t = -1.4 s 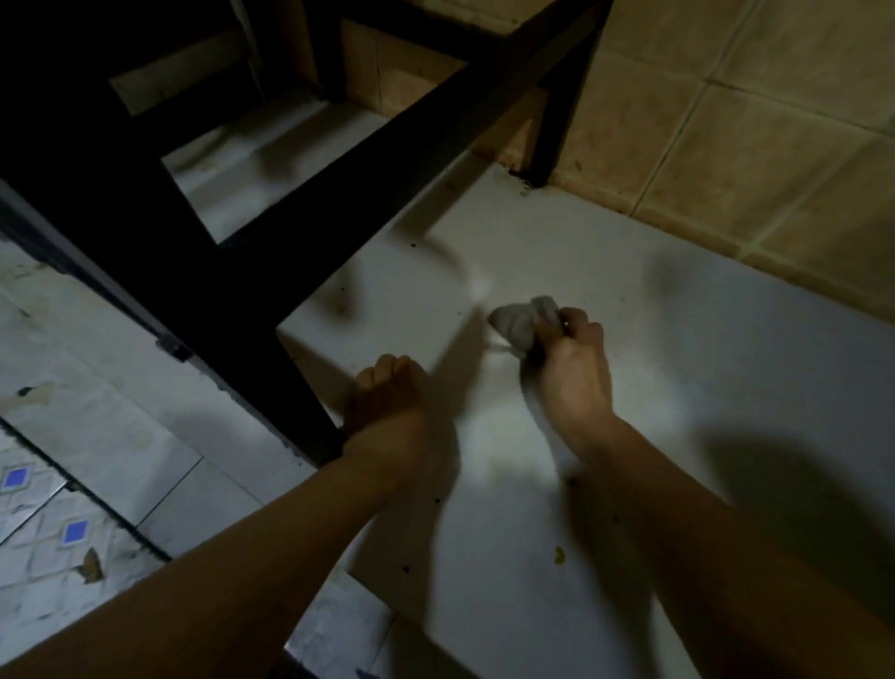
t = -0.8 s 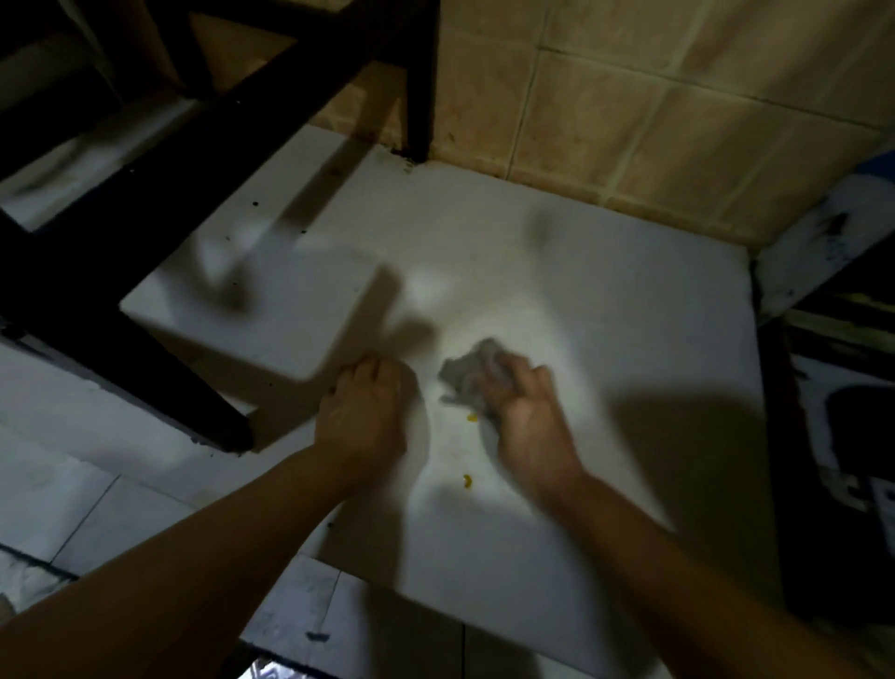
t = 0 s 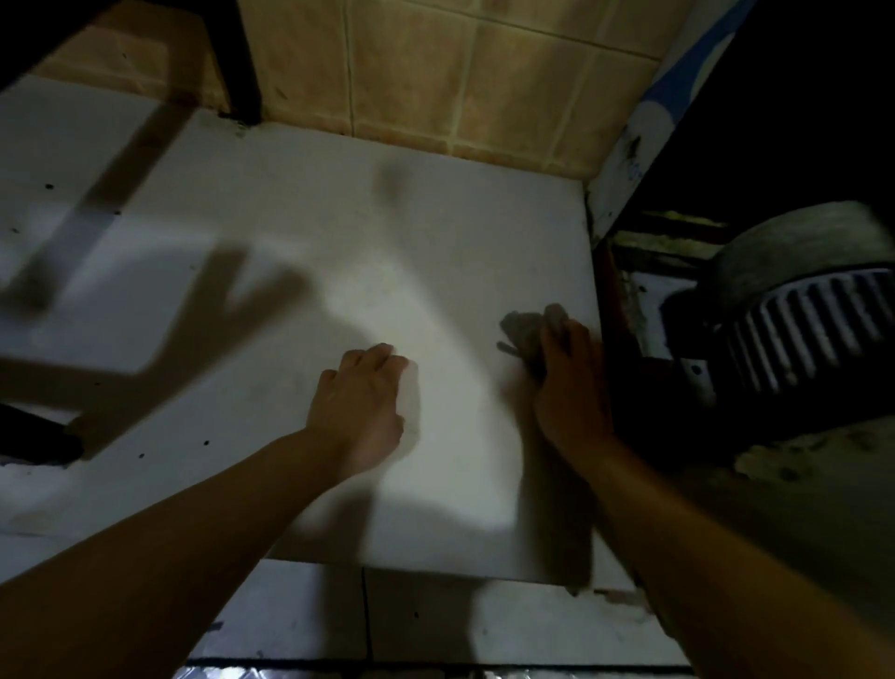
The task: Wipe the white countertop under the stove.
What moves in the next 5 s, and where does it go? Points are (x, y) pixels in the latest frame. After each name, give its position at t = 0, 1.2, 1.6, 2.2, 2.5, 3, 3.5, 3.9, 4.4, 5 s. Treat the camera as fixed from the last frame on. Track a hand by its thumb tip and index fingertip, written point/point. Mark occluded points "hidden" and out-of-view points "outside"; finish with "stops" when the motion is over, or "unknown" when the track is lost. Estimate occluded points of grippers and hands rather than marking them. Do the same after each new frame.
grey cleaning cloth: (533, 335) (413, 386) (326, 402) (260, 363) (226, 331) (130, 399) (99, 513) (144, 518) (180, 516) (352, 488)
left hand: (404, 405)/(406, 345) (314, 506)/(305, 411) (254, 521)/(215, 416) (181, 516)/(147, 412) (153, 523)/(127, 423) (78, 577)/(51, 478) (11, 636)/outside (45, 620)/(15, 517) (122, 590)/(116, 502) (283, 528)/(296, 440)
right hand: (546, 363)/(550, 313) (421, 413)/(418, 379) (343, 416)/(334, 390) (264, 398)/(248, 359) (256, 351)/(229, 306) (175, 415)/(144, 383) (114, 543)/(77, 502) (195, 579)/(155, 527) (212, 574)/(177, 510) (365, 521)/(348, 477)

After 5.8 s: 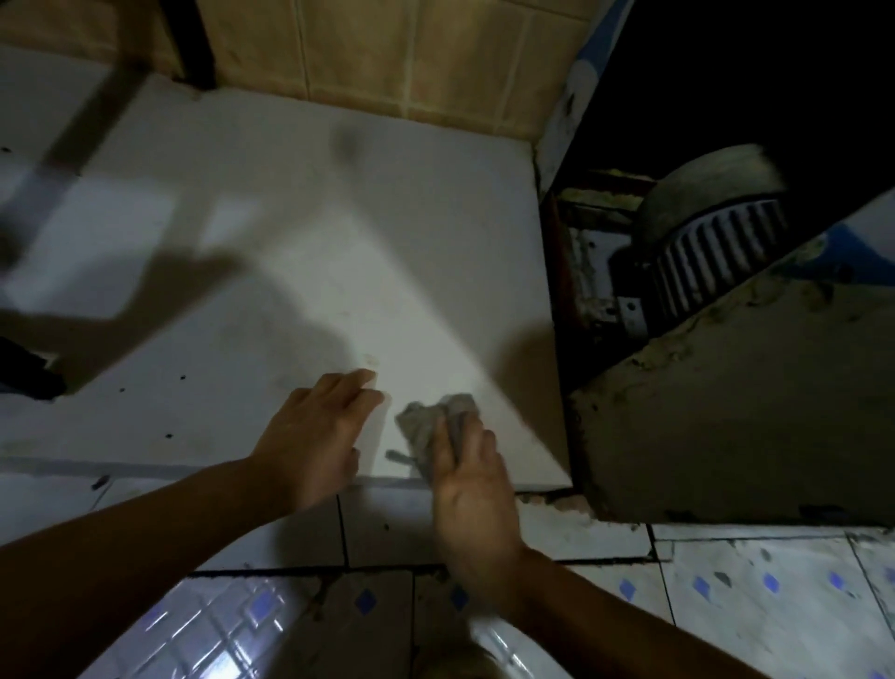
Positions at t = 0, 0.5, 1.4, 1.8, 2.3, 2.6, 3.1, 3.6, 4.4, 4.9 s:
grey cleaning cloth: (435, 430) (301, 389) (295, 295) (268, 121) outside outside outside outside outside outside
left hand: (346, 464)/(377, 400) (270, 396)/(280, 335) (202, 318)/(199, 260) (201, 186)/(196, 108) outside outside outside outside outside outside
right hand: (443, 523)/(447, 448) (327, 421)/(307, 383) (328, 292)/(303, 262) (297, 139)/(286, 50) outside outside outside outside outside outside

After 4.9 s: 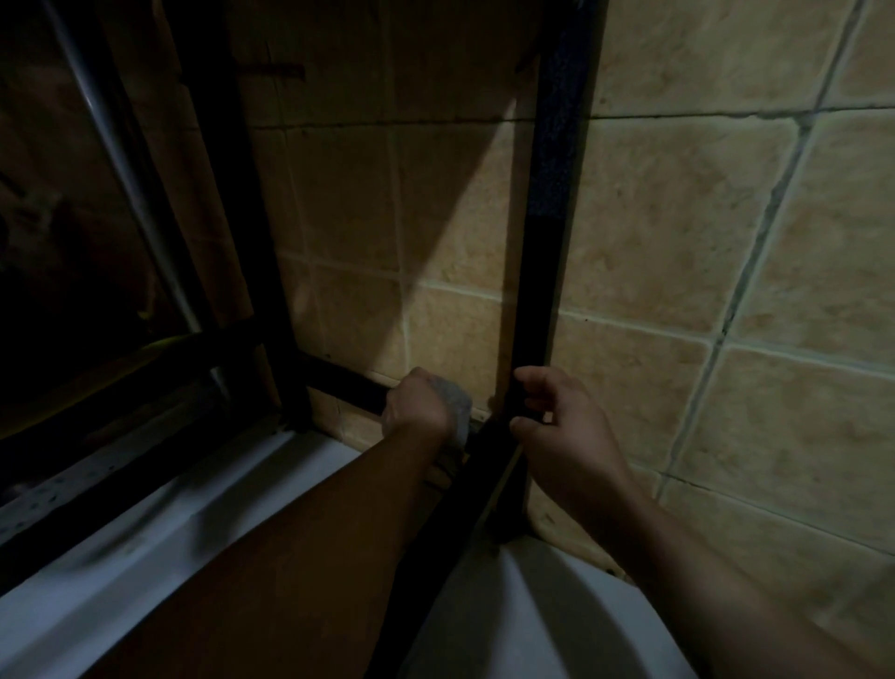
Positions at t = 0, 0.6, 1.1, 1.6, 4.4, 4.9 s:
grey cleaning cloth: (449, 412) (470, 381) (429, 340) (466, 398) (387, 195) (396, 276)
left hand: (437, 397)/(430, 383) (446, 349)/(441, 346) (401, 313)/(381, 306) (438, 368)/(425, 362) (384, 161)/(373, 193) (395, 264)/(379, 271)
right hand: (514, 416)/(512, 362) (505, 393)/(511, 339) (522, 400)/(520, 340) (523, 407)/(525, 348) (474, 242)/(485, 164) (470, 298)/(478, 227)

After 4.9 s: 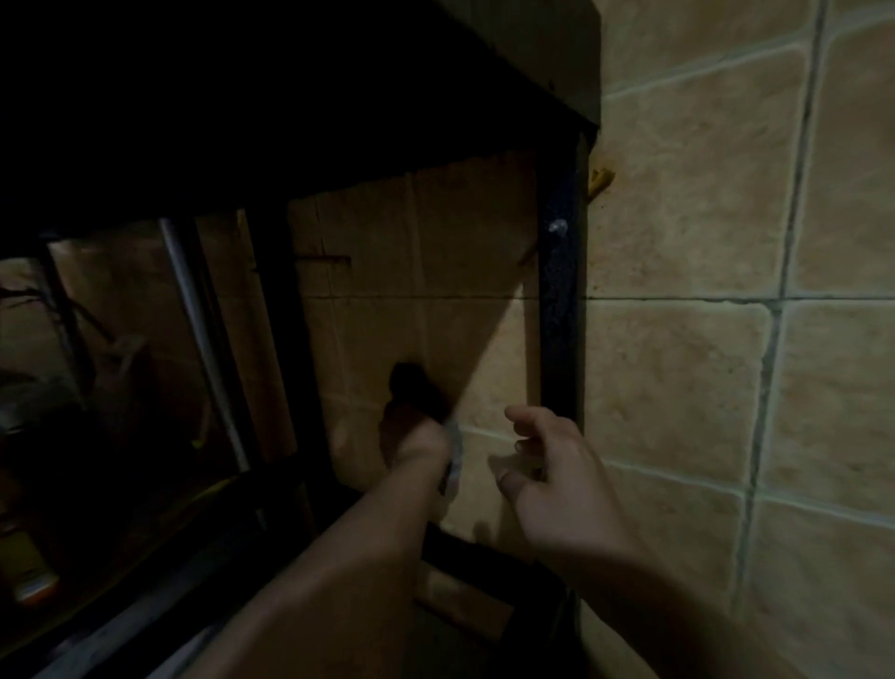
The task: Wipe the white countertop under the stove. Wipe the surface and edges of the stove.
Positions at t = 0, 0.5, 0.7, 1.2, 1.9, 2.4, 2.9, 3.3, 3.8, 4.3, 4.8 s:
grey cleaning cloth: (427, 413) (470, 484) (504, 498) (538, 518) (747, 648) outside hidden hidden hidden hidden hidden
left hand: (426, 403)/(411, 407) (462, 476)/(449, 469) (489, 488)/(498, 484) (523, 512)/(515, 468) (720, 619)/(697, 551) outside/(865, 512) outside unknown
right hand: (495, 457)/(498, 389) (522, 483)/(517, 414) (534, 496)/(535, 441) (674, 558)/(684, 449) outside outside unknown

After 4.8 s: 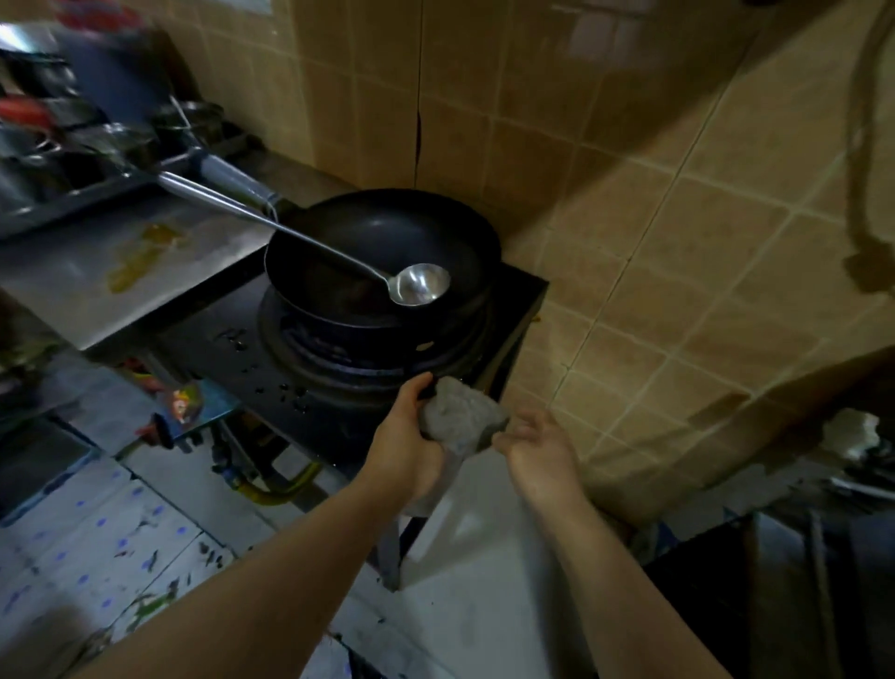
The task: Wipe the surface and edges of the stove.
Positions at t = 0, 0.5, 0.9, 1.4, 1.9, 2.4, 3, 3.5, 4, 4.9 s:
grey cleaning cloth: (459, 423) (466, 419) (468, 405) (466, 359) (474, 353) (488, 339) (505, 320) (518, 294) (508, 302) (472, 365)
left hand: (440, 411)/(444, 379) (466, 426)/(445, 384) (463, 407)/(471, 388) (444, 382)/(444, 363) (449, 371)/(454, 340) (463, 398)/(479, 358) (501, 363)/(509, 321) (508, 326)/(512, 288) (493, 351)/(501, 311) (456, 390)/(455, 365)
right hand: (496, 430)/(512, 403) (471, 411)/(472, 393) (485, 395)/(487, 385) (467, 362)/(490, 340) (472, 341)/(486, 330) (480, 344)/(493, 334) (494, 341)/(499, 330) (514, 305)/(526, 278) (502, 312)/(503, 290) (452, 385)/(460, 357)

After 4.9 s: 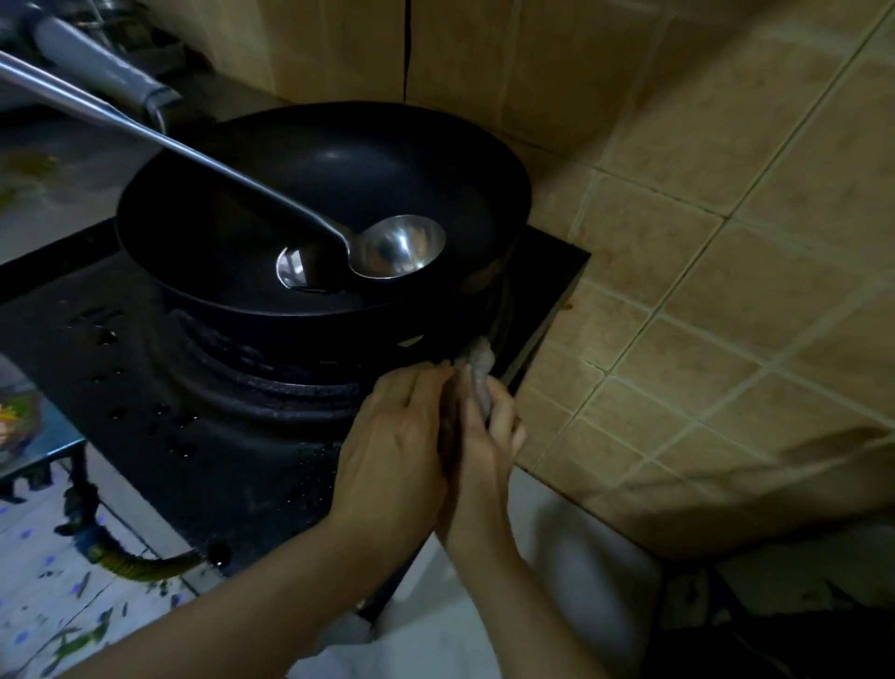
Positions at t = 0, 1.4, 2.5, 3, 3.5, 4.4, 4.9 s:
grey cleaning cloth: (477, 381) (387, 484) (383, 488) (347, 539) (295, 494) (181, 464) (164, 439)
left hand: (447, 428)/(447, 383) (250, 502)/(300, 416) (230, 525)/(270, 438) (165, 556)/(203, 465) (102, 556)/(131, 457) outside/(16, 451) (6, 538)/(28, 495)
right hand: (441, 415)/(459, 364) (402, 488)/(392, 463) (365, 529)/(361, 472) (337, 571)/(336, 507) (254, 517)/(252, 454) (172, 514)/(97, 434) (132, 477)/(80, 402)

